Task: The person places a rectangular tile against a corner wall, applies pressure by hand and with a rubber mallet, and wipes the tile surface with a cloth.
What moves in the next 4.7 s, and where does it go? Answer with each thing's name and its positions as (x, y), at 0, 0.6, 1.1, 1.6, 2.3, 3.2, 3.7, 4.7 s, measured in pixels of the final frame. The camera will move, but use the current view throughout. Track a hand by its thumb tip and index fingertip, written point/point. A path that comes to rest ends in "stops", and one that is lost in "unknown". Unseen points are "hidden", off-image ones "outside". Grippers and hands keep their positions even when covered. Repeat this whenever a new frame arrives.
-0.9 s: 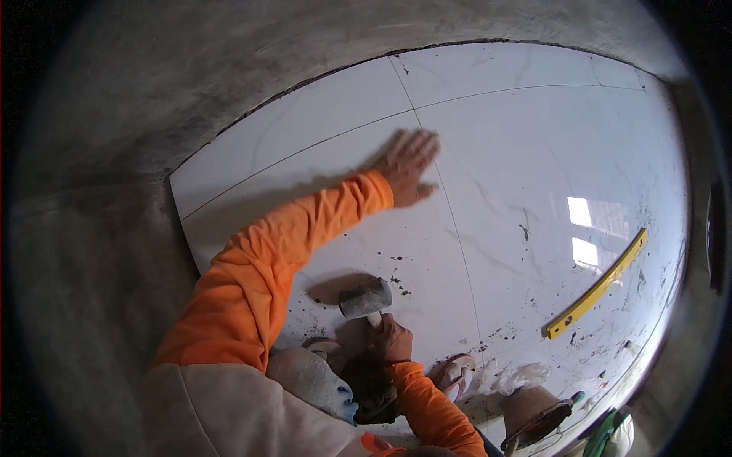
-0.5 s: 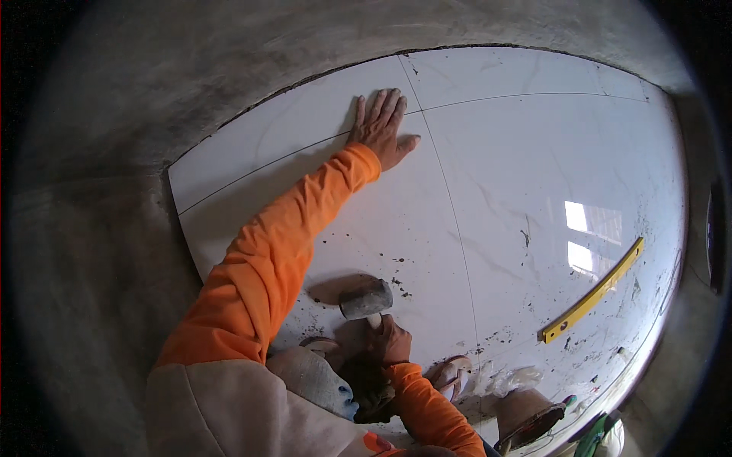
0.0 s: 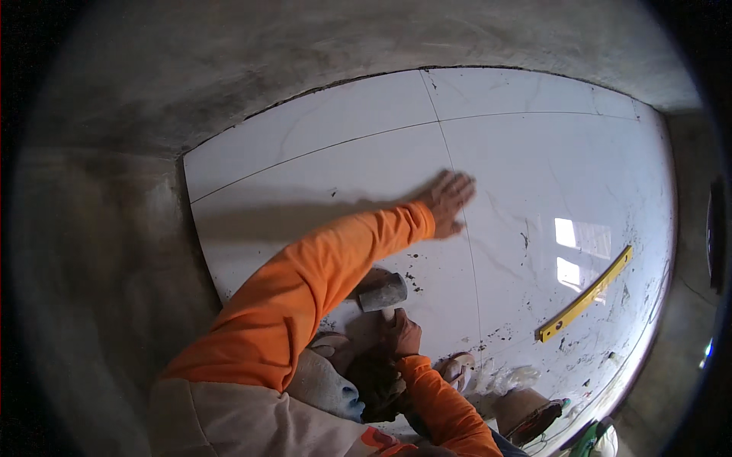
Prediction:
rubber mallet with wooden handle: (383, 299) (381, 298) (382, 301) (393, 296) (172, 109) (151, 181) (160, 160) (424, 273)
left hand: (465, 222)/(474, 187) (436, 148)/(430, 114) (445, 129)/(441, 98) (351, 167)/(336, 134) (237, 205)/(213, 193) (248, 205)/(227, 190) (247, 208)/(231, 195) (241, 144)/(210, 149)
right hand: (383, 321)/(394, 320) (383, 321)/(394, 317) (384, 323)/(395, 318) (389, 319)/(398, 318) (157, 114)/(167, 125) (151, 174)/(149, 164) (165, 159)/(164, 146) (421, 284)/(427, 274)

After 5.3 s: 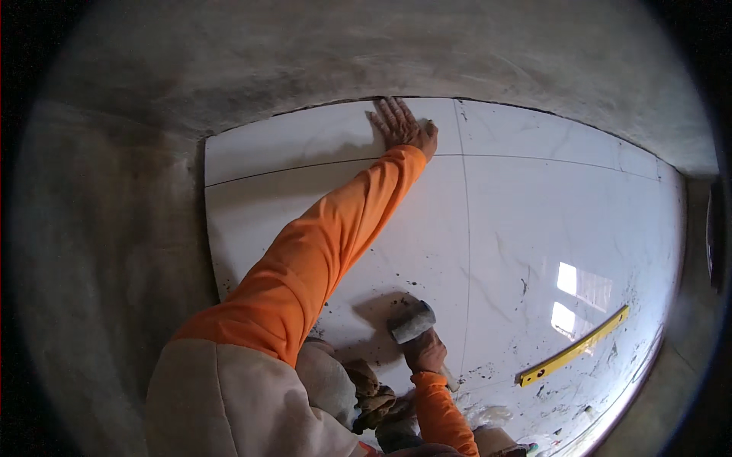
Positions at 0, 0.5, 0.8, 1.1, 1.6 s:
rubber mallet with wooden handle: (415, 329) (416, 327) (421, 321) (435, 337) (510, 339)
brown cloth: (369, 394) (369, 394) (369, 394) (369, 394) (357, 409)
left hand: (430, 123)/(397, 98) (471, 153)/(462, 120) (461, 215)/(471, 183) (389, 340)/(413, 323) (343, 413)/(369, 401)
right hand: (407, 337)/(420, 332) (411, 333)/(422, 333) (417, 327)/(427, 326) (427, 348)/(436, 345) (504, 344)/(510, 348)

